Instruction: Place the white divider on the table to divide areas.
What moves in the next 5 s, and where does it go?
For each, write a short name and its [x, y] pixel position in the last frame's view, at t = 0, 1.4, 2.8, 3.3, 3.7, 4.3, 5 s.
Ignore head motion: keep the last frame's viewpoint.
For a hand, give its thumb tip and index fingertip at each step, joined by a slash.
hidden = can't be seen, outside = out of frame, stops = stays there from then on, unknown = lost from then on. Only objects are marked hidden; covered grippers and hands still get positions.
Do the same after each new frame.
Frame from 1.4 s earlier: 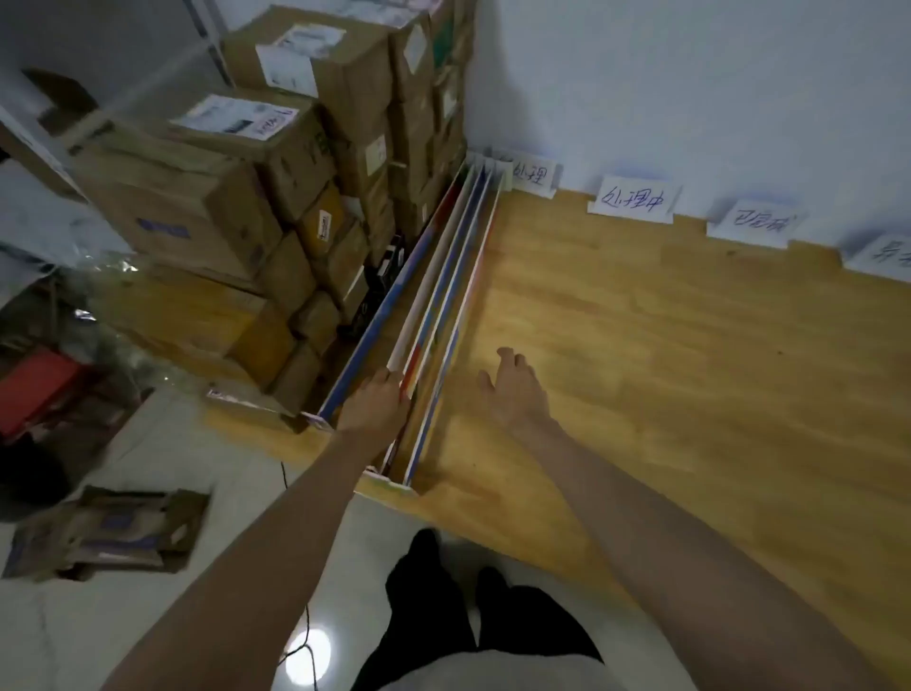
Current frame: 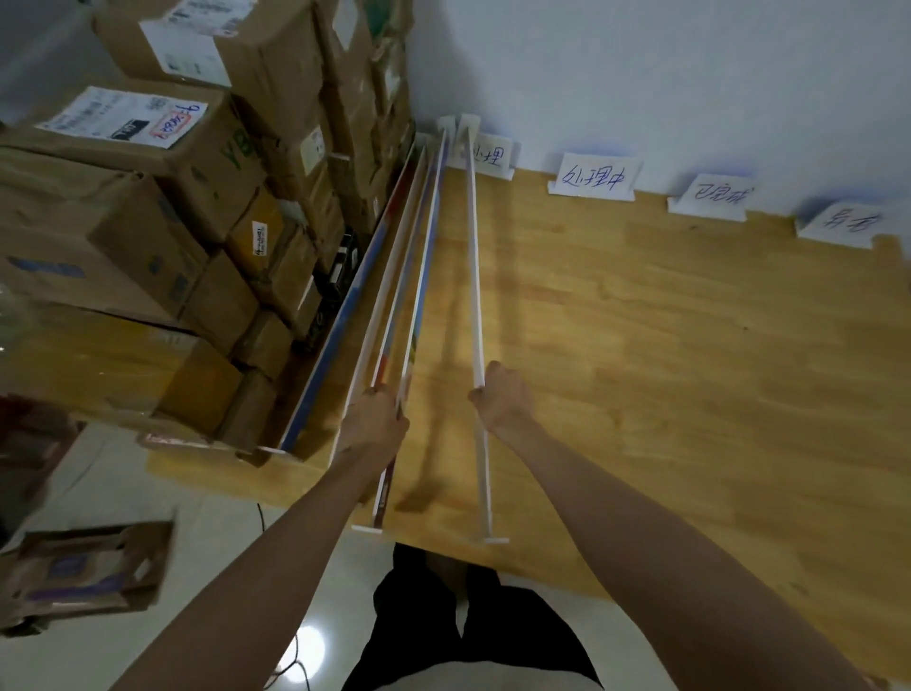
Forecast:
white divider strip: [477, 328] outside outside outside outside outside outside
white divider strip with blue and dark printed side: [416, 325] [724, 407] [803, 387] [799, 385] [794, 387] [808, 378] [808, 378]
left hand: [403, 414]/[394, 408] [692, 517]/[681, 505] [838, 486]/[823, 476] [845, 489]/[825, 473] [844, 488]/[829, 474] [892, 409]/[847, 393] [754, 417]/[700, 374]
right hand: [477, 389]/[488, 386] outside outside outside outside outside outside

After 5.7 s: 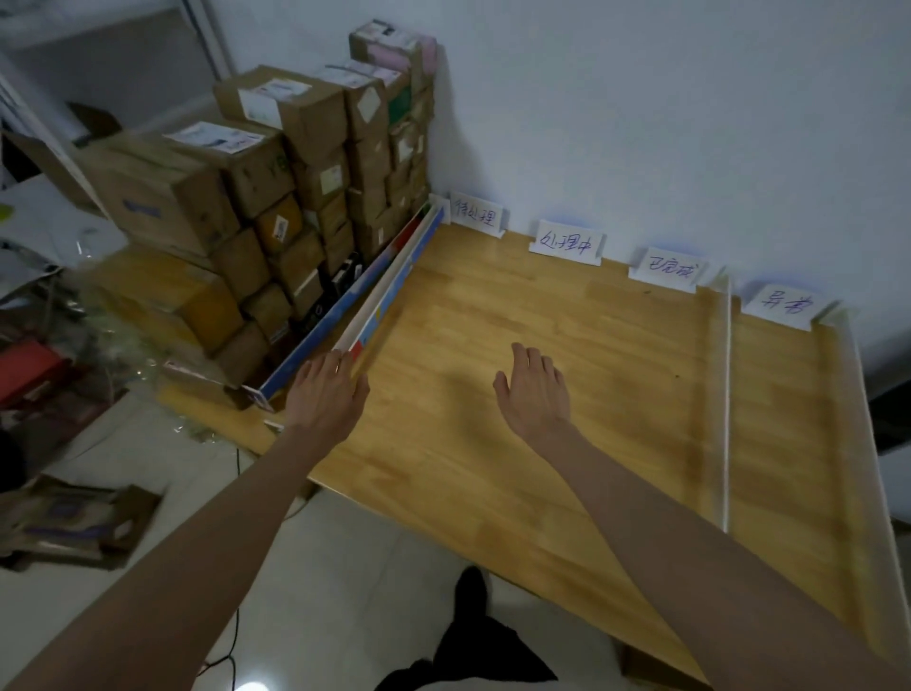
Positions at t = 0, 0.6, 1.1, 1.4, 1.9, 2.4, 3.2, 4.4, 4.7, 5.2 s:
white divider strip with red, green and blue side: [380, 306] [380, 306] [380, 306] [377, 317] [397, 321] [450, 330] [567, 386] [585, 376] stops
white divider strip with green foot: [367, 306] [367, 306] [367, 306] [361, 311] [359, 307] [361, 307] [436, 343] [465, 330] stops
left hand: [363, 377]/[350, 363] [324, 339]/[317, 330] [325, 358]/[322, 354] [325, 366]/[323, 365] [321, 363]/[323, 360] [318, 366]/[321, 362] [402, 406]/[403, 394] [433, 394]/[434, 379] [428, 399]/[432, 376] [432, 386]/[425, 366]
right hand: [502, 370]/[518, 346] [422, 324]/[435, 307] [364, 330]/[383, 325] [346, 346]/[362, 341] [372, 349]/[386, 341] [427, 363]/[439, 355] [559, 430]/[567, 420] [570, 417]/[580, 413] [558, 431]/[573, 422] [561, 416]/[580, 409]

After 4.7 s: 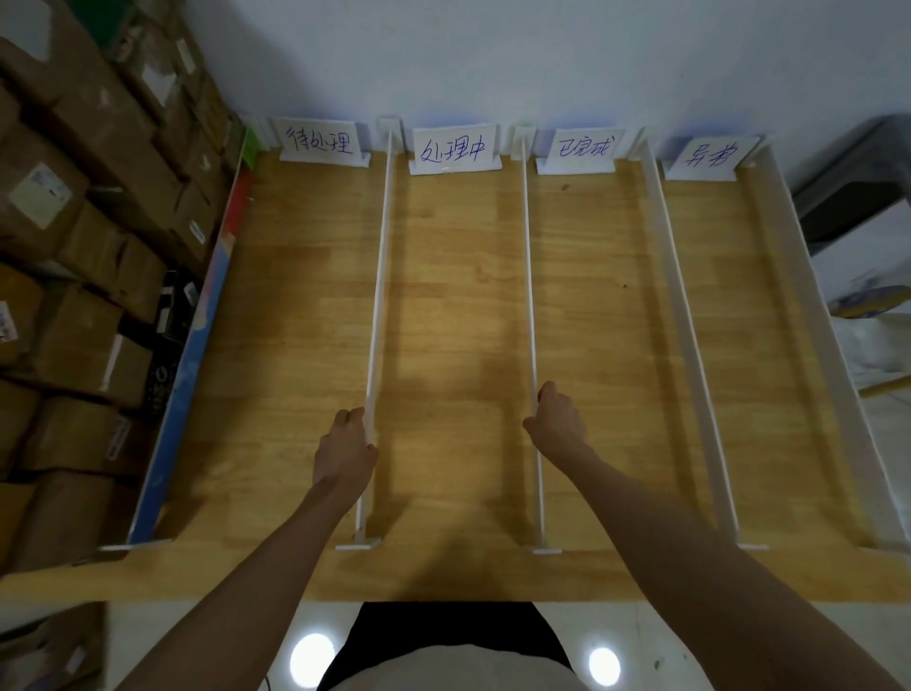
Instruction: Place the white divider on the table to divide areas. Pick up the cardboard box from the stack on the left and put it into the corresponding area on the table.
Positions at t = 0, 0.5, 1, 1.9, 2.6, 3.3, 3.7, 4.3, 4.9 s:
white divider strip with green foot: [376, 331] [372, 340] [372, 340] [353, 342] [343, 340] [302, 375] stops
blue-sided divider strip with purple foot: [199, 335] [199, 335] [199, 335] [216, 330] [234, 320] stops
left hand: [367, 445]/[360, 410] [366, 432]/[346, 404] [242, 474]/[221, 456] [163, 482]/[158, 448] [169, 472]/[158, 442] [168, 437]/[162, 412] [73, 522]/[71, 476] outside outside
right hand: [531, 420]/[543, 401] [531, 407]/[549, 387] [438, 413]/[454, 387] [347, 486]/[366, 465] [344, 483]/[362, 462] [343, 429]/[370, 406] [296, 474]/[334, 431] outside/[29, 542] outside

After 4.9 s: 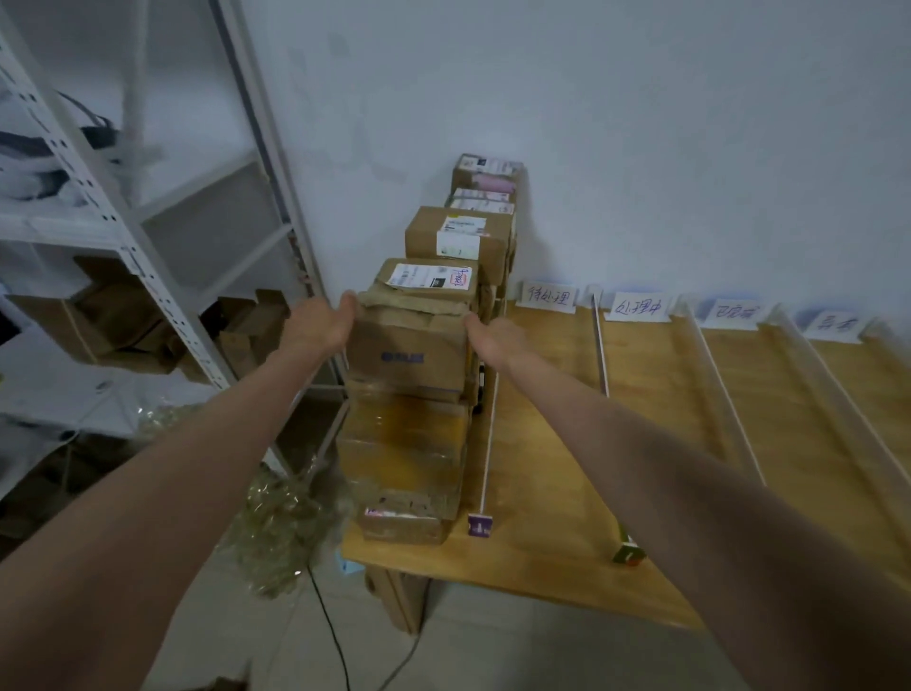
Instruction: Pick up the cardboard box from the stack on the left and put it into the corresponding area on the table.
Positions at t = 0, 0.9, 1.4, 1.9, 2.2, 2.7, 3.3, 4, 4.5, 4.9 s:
cardboard box with blue logo: [410, 342] [509, 385] [583, 443] [648, 453] [689, 447] [643, 379] [581, 323] [575, 326] stops
left hand: [349, 288]/[332, 323] [470, 374]/[455, 346] [547, 428]/[553, 376] [610, 421]/[589, 382] [623, 428]/[594, 408] [587, 373]/[565, 370] [548, 332]/[535, 337] [542, 338]/[531, 343] [574, 328]/[557, 332] [583, 366]/[557, 361]
right hand: [472, 310]/[474, 343] [586, 418]/[579, 398] [645, 454]/[642, 461] [704, 465]/[720, 482] [733, 457]/[728, 474] [670, 378]/[670, 396] [592, 316]/[598, 335] [584, 320]/[596, 334] [644, 328]/[655, 324] [668, 362]/[679, 356]

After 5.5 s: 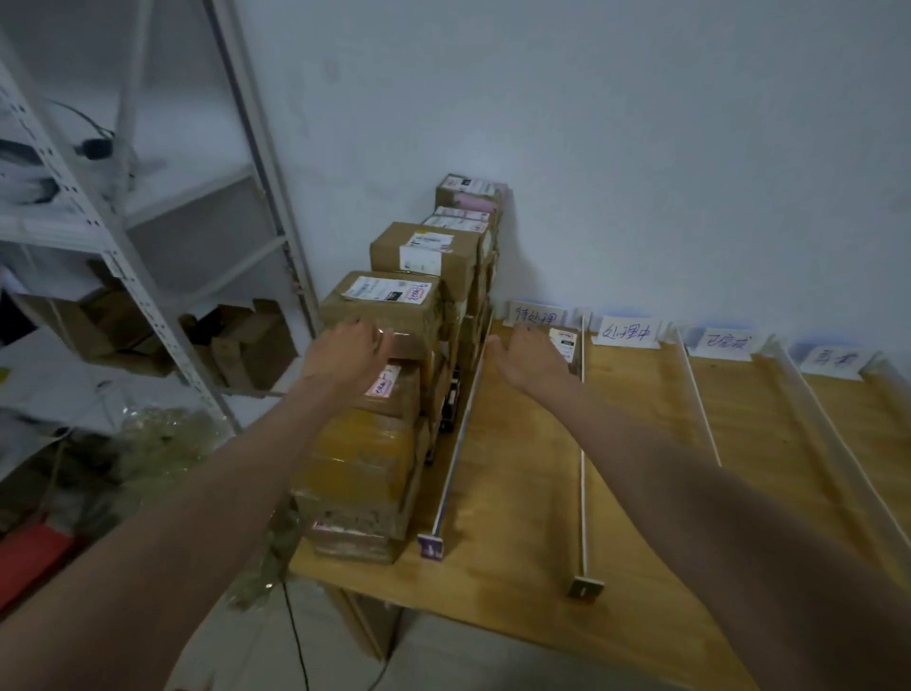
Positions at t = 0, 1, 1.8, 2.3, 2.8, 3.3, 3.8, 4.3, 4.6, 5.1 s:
cardboard box with green YB letters: [384, 311] [369, 302] [451, 370] [647, 465] [840, 532] [828, 467] [801, 417] [752, 382] [730, 377] [726, 375]
left hand: [388, 327]/[372, 348] [348, 284]/[336, 290] [429, 300]/[427, 310] [558, 401]/[539, 382] [709, 468]/[669, 437] [731, 420]/[696, 405] [724, 392]/[694, 385] [705, 376]/[679, 370] [696, 376]/[673, 369] [692, 361]/[669, 354]
right hand: [492, 333]/[512, 343] [402, 295]/[429, 299] [477, 347]/[496, 375] [672, 444]/[687, 475] [867, 515]/[858, 545] [855, 454]/[850, 479] [818, 407]/[819, 431] [766, 375]/[771, 395] [744, 371]/[747, 389] [769, 354]/[772, 353]

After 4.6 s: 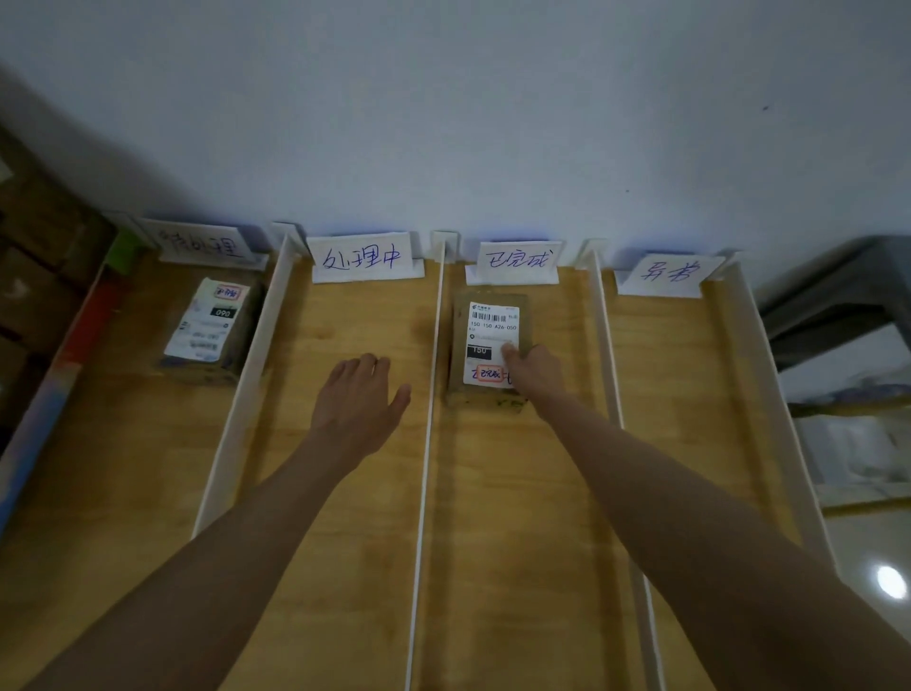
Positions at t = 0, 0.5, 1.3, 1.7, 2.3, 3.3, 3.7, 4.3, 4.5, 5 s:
left hand: [406, 383]/[383, 360] [376, 375]/[353, 351] outside unknown
right hand: [505, 344]/[515, 366] [522, 337]/[536, 325] outside/[126, 570] outside outside outside unknown

